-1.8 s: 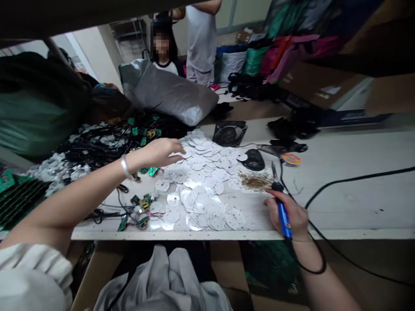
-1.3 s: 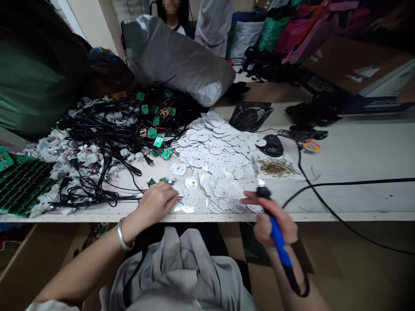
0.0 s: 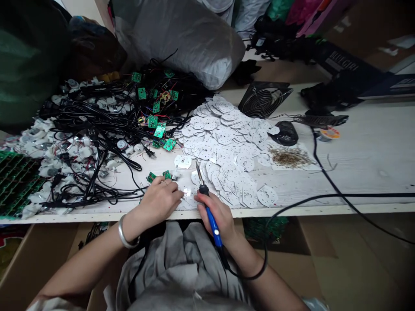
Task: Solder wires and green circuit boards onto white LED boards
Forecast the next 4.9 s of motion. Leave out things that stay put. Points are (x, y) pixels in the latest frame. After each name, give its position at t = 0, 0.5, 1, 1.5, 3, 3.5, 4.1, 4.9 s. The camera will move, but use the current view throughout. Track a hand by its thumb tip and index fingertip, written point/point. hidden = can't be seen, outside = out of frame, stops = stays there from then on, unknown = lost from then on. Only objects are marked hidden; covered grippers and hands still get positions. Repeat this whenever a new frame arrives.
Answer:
blue soldering iron: (211, 216) (209, 215) (209, 215) (209, 216) (210, 219) (214, 220) (244, 233) (239, 229)
green circuit boards with wires: (158, 181) (159, 181) (161, 181) (166, 180) (165, 181) (160, 179) stops
left hand: (178, 197)/(180, 197) (180, 187)/(184, 188) (168, 202)/(167, 198) (167, 198)/(171, 197) (186, 194)/(188, 193) (182, 194)/(184, 195) stops
right hand: (200, 204)/(196, 196) (201, 203)/(196, 196) (200, 204)/(196, 195) (200, 203)/(196, 196) (200, 203)/(196, 196) (203, 207)/(201, 195) (225, 213)/(215, 209) (220, 213)/(210, 209)

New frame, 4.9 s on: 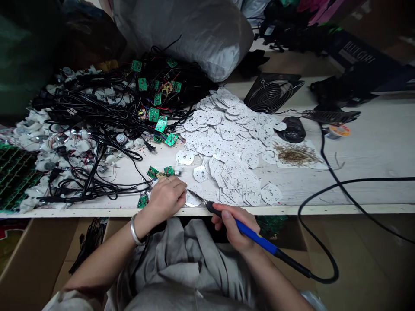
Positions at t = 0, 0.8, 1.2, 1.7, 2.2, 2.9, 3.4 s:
blue soldering iron: (243, 228) (242, 230) (243, 230) (241, 228) (241, 228) (242, 223) (221, 217)
right hand: (223, 211)/(213, 206) (222, 211)/(212, 207) (222, 211)/(212, 207) (222, 210)/(212, 206) (221, 210)/(212, 206) (227, 208)/(223, 196) (210, 208)/(209, 197)

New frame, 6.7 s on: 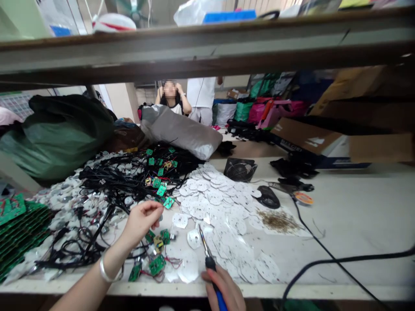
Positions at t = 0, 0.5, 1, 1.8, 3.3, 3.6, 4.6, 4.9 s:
blue soldering iron: (216, 285) (220, 299) (213, 269) (204, 268) outside outside outside outside
green circuit boards with wires: (158, 246) (158, 246) (164, 231) (161, 234) (164, 238) stops
round white LED board: (188, 270) (188, 270) (190, 263) (187, 269) (192, 262) stops
left hand: (165, 209)/(162, 210) (179, 224)/(179, 227) (186, 249)/(190, 252) (183, 250)/(191, 249) (182, 264)/(184, 269) stops
right hand: (212, 285)/(209, 271) (211, 283)/(209, 268) (203, 255)/(200, 248) (193, 251)/(189, 251) (228, 289)/(225, 283) (227, 296)/(221, 291) (218, 296)/(212, 291) (221, 294)/(216, 291)

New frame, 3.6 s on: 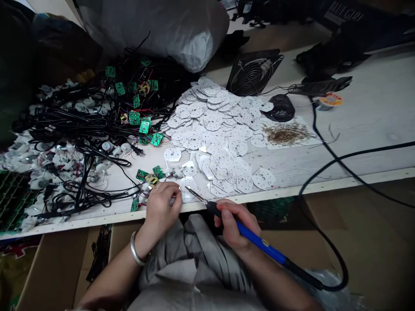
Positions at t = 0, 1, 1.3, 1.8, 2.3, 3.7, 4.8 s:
blue soldering iron: (241, 229) (233, 229) (239, 229) (239, 228) (233, 227) (237, 226) (235, 220)
right hand: (223, 210)/(217, 208) (214, 211)/(208, 209) (217, 209)/(212, 208) (217, 209)/(212, 208) (215, 209)/(209, 209) (216, 207)/(211, 206) (215, 202)/(210, 204)

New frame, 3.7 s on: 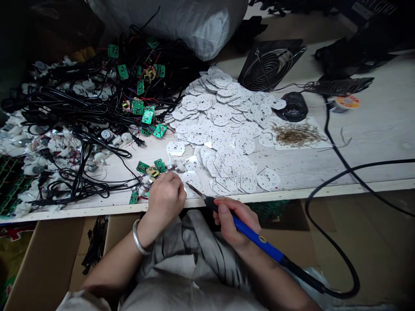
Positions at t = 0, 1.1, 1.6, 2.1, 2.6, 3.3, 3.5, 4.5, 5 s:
blue soldering iron: (240, 225) (240, 220) (271, 213) (277, 200) (268, 201) (203, 196) (201, 191) (199, 195) (194, 199)
left hand: (179, 186)/(180, 189) (178, 185)/(180, 190) (178, 185)/(180, 189) (177, 185)/(180, 189) (174, 191)/(182, 188) (158, 179)/(164, 177) (149, 135)/(151, 133) (121, 183)/(128, 174) (125, 179)/(130, 179)
right hand: (220, 205)/(214, 204) (219, 200)/(213, 201) (250, 193)/(258, 183) (252, 188)/(259, 176) (244, 191)/(257, 174) (192, 192)/(188, 176) (191, 192)/(188, 176) (188, 191)/(187, 178) (185, 193)/(180, 181)

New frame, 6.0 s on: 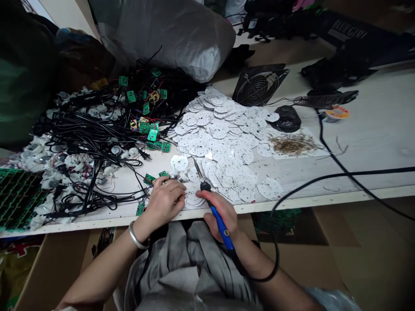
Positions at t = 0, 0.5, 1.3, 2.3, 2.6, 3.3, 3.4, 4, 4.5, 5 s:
blue soldering iron: (216, 216) (253, 229) (231, 229) (217, 218) (212, 218) (210, 221) (211, 221) (247, 236) (235, 227) (234, 227)
green circuit boards with wires: (156, 182) (156, 182) (156, 183) (156, 182) (160, 191) (161, 191) (155, 182) stops
left hand: (184, 195)/(186, 196) (181, 193)/(184, 196) (181, 194)/(184, 197) (182, 195)/(184, 197) (156, 191)/(162, 189) (171, 190)/(175, 189) (181, 187)/(183, 187) (182, 191)/(183, 194) stops
right hand: (204, 214)/(202, 192) (232, 208)/(223, 210) (206, 208)/(203, 211) (205, 205)/(203, 195) (202, 206)/(199, 196) (201, 206)/(198, 199) (201, 207)/(198, 199) (226, 215)/(220, 204) (216, 209)/(208, 208) (216, 210)/(208, 208)

